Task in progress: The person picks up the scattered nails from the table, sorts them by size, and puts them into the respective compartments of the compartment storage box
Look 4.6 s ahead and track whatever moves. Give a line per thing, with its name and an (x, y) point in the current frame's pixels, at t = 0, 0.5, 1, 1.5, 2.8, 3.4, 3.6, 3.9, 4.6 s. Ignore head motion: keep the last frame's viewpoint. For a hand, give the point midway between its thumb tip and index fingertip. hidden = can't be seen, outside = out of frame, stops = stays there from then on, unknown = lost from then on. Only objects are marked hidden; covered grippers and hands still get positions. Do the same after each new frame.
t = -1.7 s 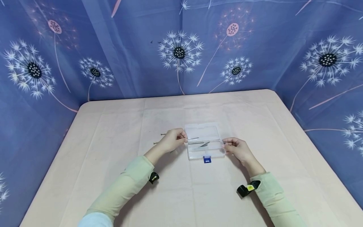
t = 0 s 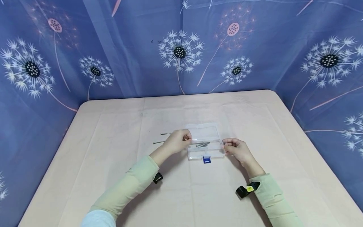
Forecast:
short thin nail: hidden hidden hidden hidden (179, 152) (188, 150) (192, 150) (192, 152) (190, 155)
left hand: (193, 141) (182, 144) (176, 149) (175, 150) (181, 152) (190, 150) (194, 150) (198, 149) (190, 146)

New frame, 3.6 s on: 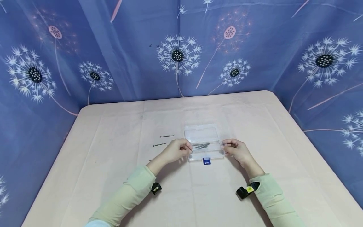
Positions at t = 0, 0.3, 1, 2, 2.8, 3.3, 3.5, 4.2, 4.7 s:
left hand: (193, 151) (197, 150) (189, 148) (164, 151) (151, 159) (149, 161) (150, 160) (151, 159) (156, 158)

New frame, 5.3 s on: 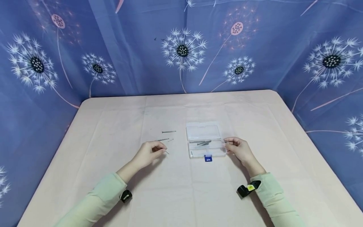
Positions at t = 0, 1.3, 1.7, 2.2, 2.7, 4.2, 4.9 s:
short thin nail: (167, 153) (190, 150) (195, 150) stops
left hand: (167, 150) (189, 150) (194, 150) (196, 151) (187, 147) (173, 141) (173, 141)

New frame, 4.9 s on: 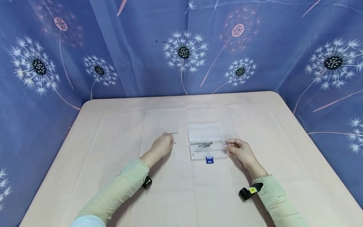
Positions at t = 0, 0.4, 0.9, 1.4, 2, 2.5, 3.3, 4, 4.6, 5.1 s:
short thin nail: (174, 143) (174, 142) (177, 137) (177, 136) (182, 142) (190, 144) (199, 149) (197, 155) stops
left hand: (174, 142) (173, 141) (178, 139) (179, 138) (183, 143) (191, 144) (202, 148) (195, 145) (176, 138) (165, 139)

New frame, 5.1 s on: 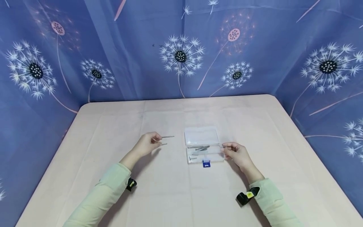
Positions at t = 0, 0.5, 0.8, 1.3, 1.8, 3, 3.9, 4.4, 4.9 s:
long steel nail: (161, 145) (161, 145) (161, 145) (161, 145) (158, 141) (174, 144) (190, 145) (196, 146) (199, 146)
left hand: (162, 142) (158, 145) (157, 146) (157, 146) (155, 141) (170, 145) (186, 147) (193, 146) (196, 145)

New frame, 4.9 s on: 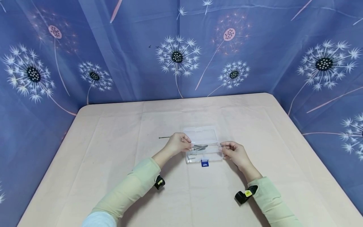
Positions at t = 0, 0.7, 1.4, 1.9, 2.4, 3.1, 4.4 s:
left hand: (194, 145) (191, 145) (170, 137) (162, 137) (160, 140) (160, 142) (167, 141)

